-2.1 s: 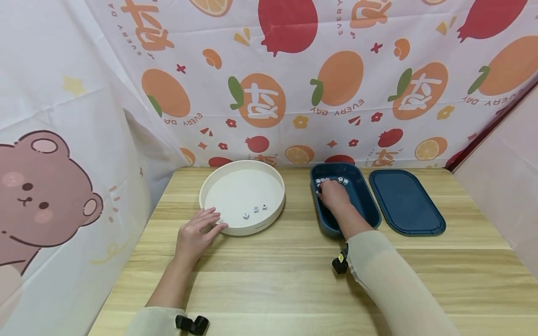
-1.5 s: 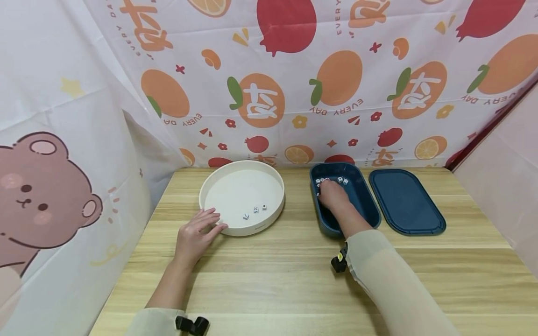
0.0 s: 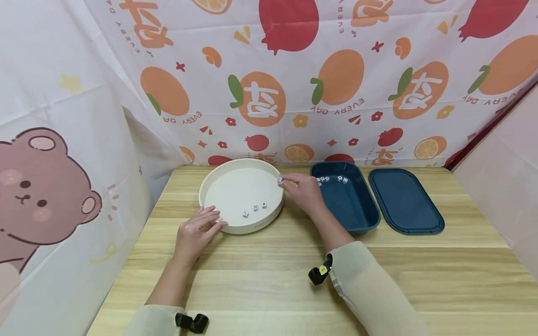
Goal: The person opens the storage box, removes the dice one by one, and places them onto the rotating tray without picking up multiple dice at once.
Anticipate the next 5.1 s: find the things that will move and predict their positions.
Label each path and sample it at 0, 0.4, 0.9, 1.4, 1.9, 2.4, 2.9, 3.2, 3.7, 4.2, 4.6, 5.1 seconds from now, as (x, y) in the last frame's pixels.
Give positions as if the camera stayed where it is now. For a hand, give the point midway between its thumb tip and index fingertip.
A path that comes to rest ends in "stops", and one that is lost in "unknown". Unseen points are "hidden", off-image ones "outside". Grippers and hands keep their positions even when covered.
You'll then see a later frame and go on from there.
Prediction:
small white die: (280, 179) (259, 197) (245, 211) stops
right hand: (265, 180) (243, 198) (228, 214) (229, 214) (229, 214) (235, 205) (269, 179) (289, 172) (311, 174) (309, 186) (307, 187) (306, 190)

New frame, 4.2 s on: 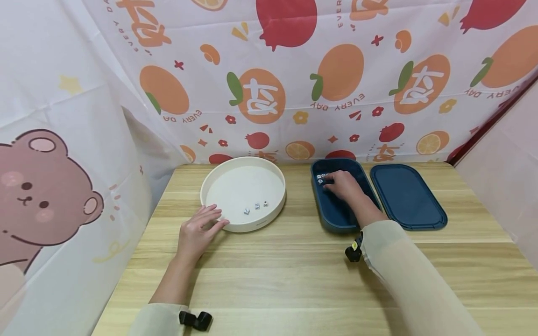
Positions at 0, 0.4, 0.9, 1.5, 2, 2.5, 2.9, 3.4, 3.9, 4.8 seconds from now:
small white die: (320, 181) (322, 185) (322, 186) (323, 188) (324, 183) (312, 166) (281, 175) (260, 193) (249, 202) (253, 206)
right hand: (310, 183) (308, 185) (308, 188) (309, 191) (309, 184) (297, 167) (266, 176) (244, 194) (233, 203) (234, 205)

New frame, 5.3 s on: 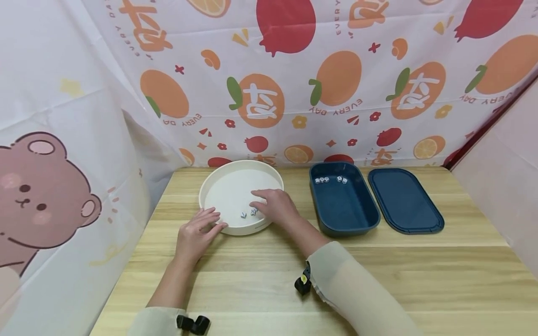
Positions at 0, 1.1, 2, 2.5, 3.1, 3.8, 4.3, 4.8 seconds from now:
small white die: (345, 180) (343, 178) (335, 187) (334, 188) (328, 180) (288, 171) (262, 195) (259, 204)
right hand: (236, 198) (324, 175) (321, 189) (320, 191) (314, 183) (273, 171) (247, 194) (244, 203)

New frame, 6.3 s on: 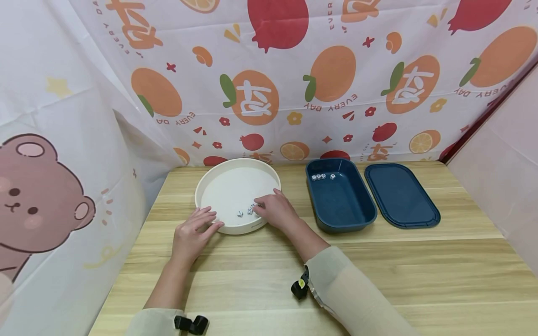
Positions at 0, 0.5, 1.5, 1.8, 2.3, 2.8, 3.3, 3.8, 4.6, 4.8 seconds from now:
small white die: (333, 175) (333, 175) (333, 175) (333, 175) (332, 176) (333, 182) (332, 187) (332, 188) (320, 172) (313, 167)
right hand: (239, 205) (239, 204) (288, 168) (310, 171) (316, 179) (317, 183) (317, 188) (318, 189) (307, 173) (299, 167)

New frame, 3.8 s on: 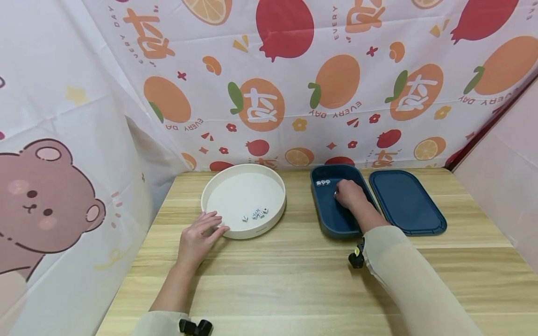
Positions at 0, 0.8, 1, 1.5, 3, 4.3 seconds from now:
small white die: (336, 193) (325, 177) (318, 172) (291, 174) (260, 201) (259, 204)
right hand: (322, 194) (311, 178) (304, 172) (276, 174) (244, 201) (244, 207)

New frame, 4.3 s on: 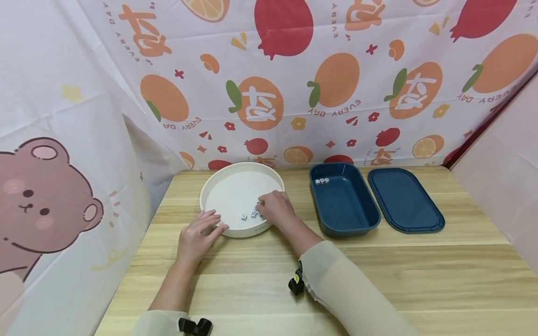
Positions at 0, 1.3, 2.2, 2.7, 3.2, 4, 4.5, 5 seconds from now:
small white die: (327, 180) (327, 180) (327, 180) (326, 181) (326, 183) (327, 191) stops
right hand: (243, 206) (298, 168) (313, 185) (312, 186) (311, 186) (312, 192) stops

